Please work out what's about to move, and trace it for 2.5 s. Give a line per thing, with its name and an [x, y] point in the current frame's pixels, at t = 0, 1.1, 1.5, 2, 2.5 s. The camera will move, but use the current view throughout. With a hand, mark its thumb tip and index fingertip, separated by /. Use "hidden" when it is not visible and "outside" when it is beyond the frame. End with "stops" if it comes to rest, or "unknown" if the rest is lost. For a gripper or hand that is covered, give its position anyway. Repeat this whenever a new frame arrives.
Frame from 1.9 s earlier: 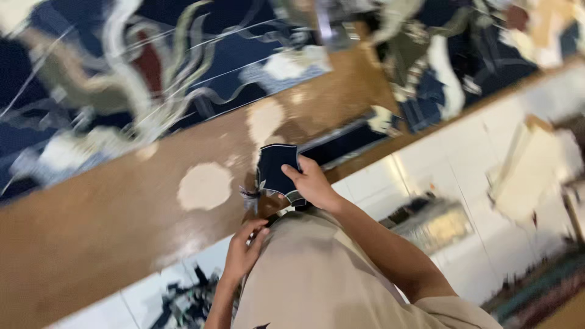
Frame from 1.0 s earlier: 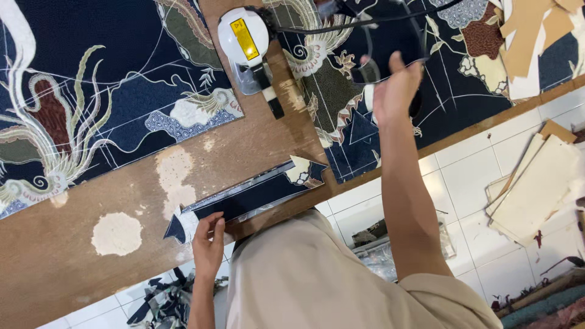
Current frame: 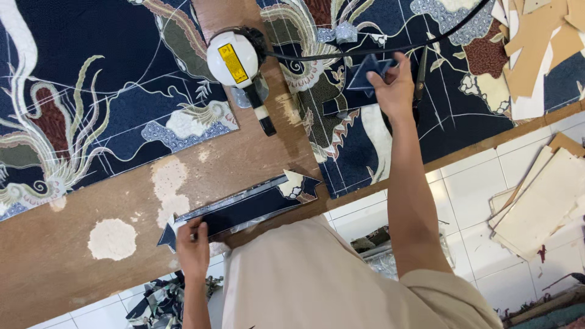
long navy collar-shaped fabric strip: [242, 209] [239, 223] [360, 186] [401, 137] [364, 148]
white electric fabric cutter: [235, 64] [235, 64] [235, 64] [235, 64] [252, 23]
left hand: [203, 225]/[196, 219] [242, 227]/[239, 199] [302, 204]/[301, 194] [313, 183]/[314, 170] [190, 275]/[195, 267]
right hand: [375, 74]/[394, 53] [270, 222]/[271, 204] [419, 157]/[440, 138] [436, 113]/[462, 98] [216, 96]/[235, 77]

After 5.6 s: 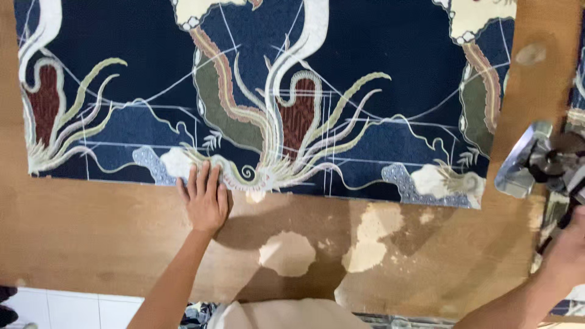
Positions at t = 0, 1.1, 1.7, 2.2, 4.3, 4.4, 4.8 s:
white electric fabric cutter: [553, 163] [396, 308] [281, 292] [256, 260] hidden outside [245, 23]
left hand: [222, 186]/[216, 166] [219, 198]/[221, 193] [221, 193]/[220, 190] [201, 178]/[197, 150] [195, 161]/[190, 136] [193, 164]/[188, 138] [195, 184]/[193, 165]
right hand: [576, 222]/[574, 223] [367, 311]/[370, 317] [264, 312]/[271, 309] [236, 279]/[243, 274] unknown

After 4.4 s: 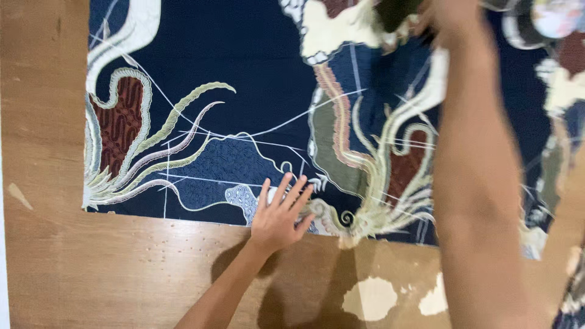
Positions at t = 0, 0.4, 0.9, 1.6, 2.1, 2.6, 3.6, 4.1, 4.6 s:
white electric fabric cutter: [402, 13] [443, 100] [429, 103] [429, 103] [429, 103] [429, 103] [469, 115] [538, 141] [521, 153]
navy batik fabric panel: [219, 96] [219, 96] [219, 96] [219, 96] [219, 96] [219, 96] [240, 64] [232, 120] [225, 138]
navy batik fabric panel: [507, 119] [507, 119] [507, 119] [541, 142] [580, 167] outside hidden hidden hidden
left hand: [312, 214]/[310, 186] [317, 237]/[316, 216] [448, 311]/[445, 299] [498, 256]/[502, 243] [512, 259]/[511, 241] [535, 309]/[537, 297] [354, 245]/[354, 237] outside [143, 326]/[132, 323]
right hand: outside/[414, 11] [385, 133]/[394, 135] [491, 193]/[495, 174] outside outside unknown

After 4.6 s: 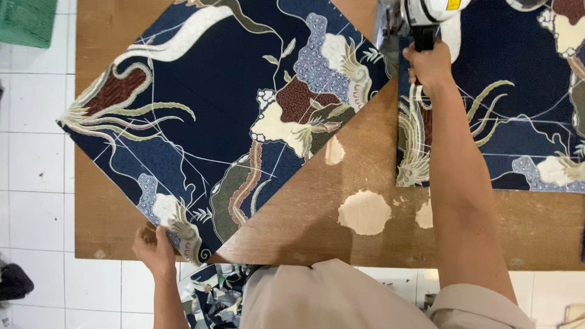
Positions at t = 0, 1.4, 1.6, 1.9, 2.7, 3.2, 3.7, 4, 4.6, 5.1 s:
white electric fabric cutter: [422, 13] [392, 10] [392, 10] [392, 10] hidden hidden hidden hidden hidden hidden
navy batik fabric panel: [229, 110] [238, 121] [219, 113] [246, 142] stops
right hand: [402, 47]/[410, 46] [287, 254]/[295, 256] [293, 200]/[301, 206] [261, 78]/[271, 48] [256, 187]/[259, 166] [297, 303]/[292, 295] [282, 310]/[276, 294] [296, 309]/[300, 297] [282, 318]/[285, 317] [304, 263]/[310, 275]

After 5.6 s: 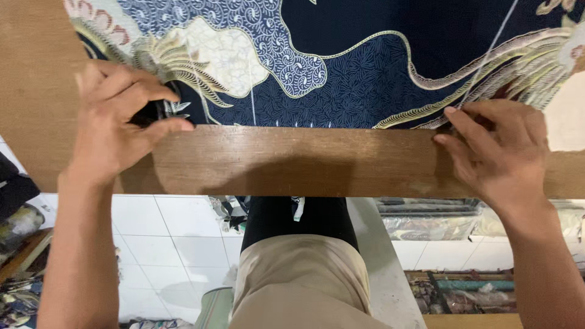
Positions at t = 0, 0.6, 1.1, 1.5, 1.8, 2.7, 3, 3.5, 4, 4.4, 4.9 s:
navy batik fabric panel: [324, 55] [310, 73] [311, 70] [315, 68] [312, 68] [307, 65] [308, 63] [304, 61] stops
left hand: [189, 132]/[172, 104] [185, 124]/[169, 106] [180, 124]/[176, 114] [171, 121]/[161, 121] [186, 134]/[151, 119] [167, 114]/[155, 111] [172, 123]/[166, 111] [162, 111]/[173, 110] [167, 116]/[159, 115] [173, 123]/[168, 118] [178, 122]/[161, 112]
right hand: [441, 137]/[451, 115] [478, 128]/[468, 120] [487, 149]/[475, 125] [486, 125]/[476, 120] [476, 127]/[477, 118] [481, 132]/[477, 121] [490, 123]/[484, 122] [492, 126]/[478, 122] [501, 131]/[490, 120] [488, 132]/[486, 127] [495, 123]/[481, 121]

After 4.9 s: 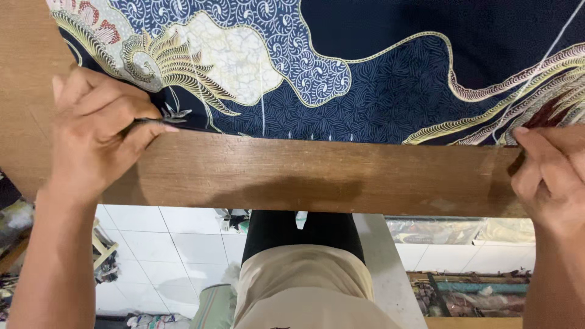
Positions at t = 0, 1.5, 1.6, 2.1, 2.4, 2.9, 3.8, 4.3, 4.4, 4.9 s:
navy batik fabric panel: [320, 62] [328, 64] [323, 63] [329, 58] [328, 60] [334, 49] [337, 44] [347, 31] [352, 44] [355, 69]
left hand: [174, 129]/[155, 117] [169, 131]/[141, 118] [165, 125]/[161, 119] [163, 127]/[147, 124] [177, 133]/[145, 120] [159, 123]/[162, 117] [175, 118]/[159, 115] [140, 120]/[153, 109] [157, 135]/[167, 128] [224, 201]/[202, 159]
right hand: [537, 138]/[521, 135] [522, 141]/[516, 134] [523, 144]/[513, 133] [518, 138]/[513, 138] [504, 132]/[510, 132] [511, 145]/[505, 140] [516, 127]/[523, 136] [535, 132]/[531, 122] [523, 156]/[520, 147] [455, 204]/[486, 182]

